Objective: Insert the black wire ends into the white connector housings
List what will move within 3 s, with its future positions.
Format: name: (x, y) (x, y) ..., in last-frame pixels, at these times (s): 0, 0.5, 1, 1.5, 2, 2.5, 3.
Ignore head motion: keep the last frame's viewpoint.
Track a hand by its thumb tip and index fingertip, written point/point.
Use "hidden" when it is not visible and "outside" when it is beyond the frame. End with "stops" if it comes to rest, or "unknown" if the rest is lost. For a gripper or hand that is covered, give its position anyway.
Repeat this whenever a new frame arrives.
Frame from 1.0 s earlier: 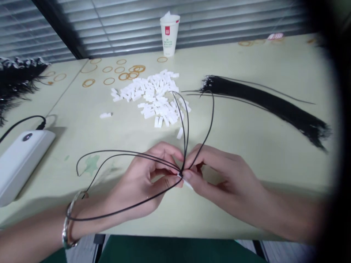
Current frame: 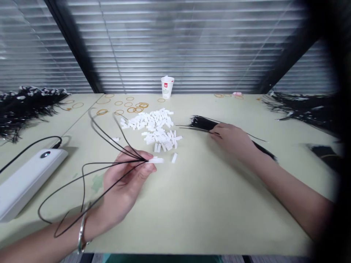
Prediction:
white connector housings with black wires attached: (150, 161) (167, 172) (169, 175) (169, 180) (169, 185) stops
single black wire: hidden hidden (223, 132) (222, 136) (229, 146) (206, 148) (190, 140)
left hand: (151, 166)/(152, 163) (164, 176)/(168, 171) (165, 181)/(175, 178) unknown
right hand: (214, 134)/(212, 136) (221, 124)/(219, 124) (228, 116)/(227, 109) (216, 140)/(209, 146) (198, 164)/(198, 162) (180, 175)/(179, 181) (181, 177)/(180, 182)

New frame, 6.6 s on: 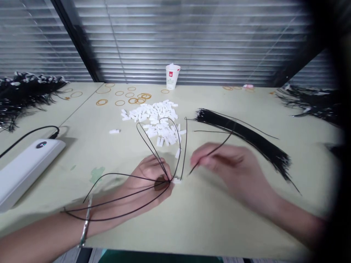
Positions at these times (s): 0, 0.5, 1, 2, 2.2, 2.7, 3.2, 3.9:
single black wire: (228, 137) (239, 178) (237, 171) (141, 136) (177, 131) (180, 141) (180, 144) hidden
right hand: (200, 155)/(197, 162) (187, 169)/(182, 175) (185, 171)/(180, 175) (179, 169)/(187, 177) (177, 170)/(186, 177) (178, 172)/(187, 179) (180, 174)/(183, 182) (203, 139)/(194, 136)

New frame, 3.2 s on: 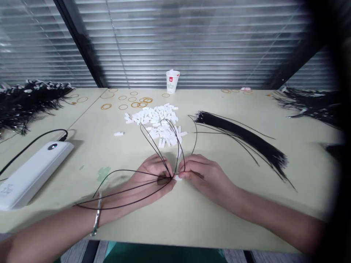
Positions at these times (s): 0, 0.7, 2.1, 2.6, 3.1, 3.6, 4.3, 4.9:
white connector housings with black wires attached: (174, 178) (174, 177) (173, 177) (173, 177) (173, 177) (173, 177) (174, 169) (174, 171)
single black wire: (196, 137) (196, 140) (194, 138) (194, 136) (191, 136) (188, 135) (198, 137) hidden
single black wire: hidden hidden hidden (225, 155) (241, 176) (241, 192) (239, 193) (234, 196)
left hand: (174, 178)/(174, 179) (173, 178)/(173, 179) (175, 178)/(173, 180) (173, 178)/(174, 181) (173, 177)/(173, 180) (174, 177)/(174, 179) (173, 171)/(179, 171) (175, 172)/(181, 174)
right hand: (181, 172)/(184, 180) (202, 139)/(194, 137) unknown

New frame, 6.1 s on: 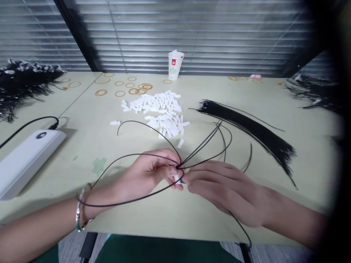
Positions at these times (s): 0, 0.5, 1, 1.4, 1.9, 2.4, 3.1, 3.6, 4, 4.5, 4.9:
white connector housings with black wires attached: (177, 170) (176, 172) (162, 145) (150, 134) (174, 170) stops
single black wire: (235, 217) (226, 224) (210, 160) hidden hidden hidden hidden hidden hidden hidden hidden
single black wire: hidden hidden hidden hidden hidden (239, 124) (282, 141) (273, 157) (254, 187) (255, 176) (239, 198)
left hand: (180, 168)/(183, 172) (182, 173)/(179, 173) (164, 148)/(164, 151) (150, 139)/(144, 135) (176, 170)/(175, 172) (173, 171)/(175, 173) (175, 171)/(181, 172) (175, 172)/(178, 173) (174, 171)/(174, 174) (173, 171)/(179, 171) (173, 171)/(178, 171)
right hand: (206, 190)/(192, 190) (195, 187)/(188, 194) (221, 123)/(201, 134) (270, 91)/(242, 102) (237, 123)/(238, 126) (269, 96)/(261, 97) (328, 141)/(302, 143) (272, 166)/(238, 153) (188, 170)/(181, 171) (192, 163)/(187, 168) (189, 167)/(187, 168)

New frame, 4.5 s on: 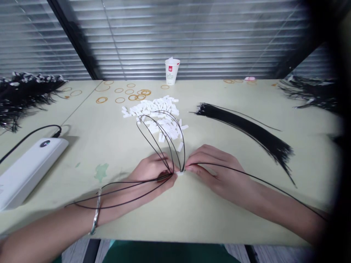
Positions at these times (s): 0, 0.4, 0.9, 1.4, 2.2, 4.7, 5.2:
single black wire: (252, 176) (239, 198) (228, 206) (215, 209) (215, 207) (217, 208) (215, 203)
right hand: (191, 165)/(187, 171) (189, 170)/(187, 171) (190, 174)/(184, 179) (237, 124)/(244, 126) (241, 111)/(237, 99) unknown

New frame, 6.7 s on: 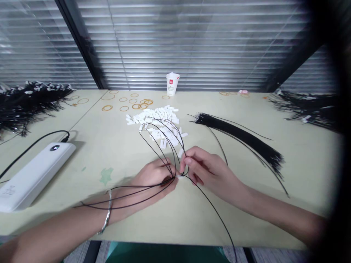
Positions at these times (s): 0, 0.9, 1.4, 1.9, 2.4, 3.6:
single black wire: (215, 209) (229, 211) (250, 224) (258, 227) (261, 228) (244, 197)
single black wire: (183, 146) (185, 178) (190, 176) (221, 197) (221, 203) (217, 206)
single black wire: (218, 141) (218, 141) (218, 141) (218, 141) (218, 141) (223, 147)
right hand: (187, 159)/(184, 170) (189, 164)/(189, 169) (189, 169)/(189, 169) (195, 172)/(187, 173) (192, 172)/(184, 175) (233, 153)/(241, 157)

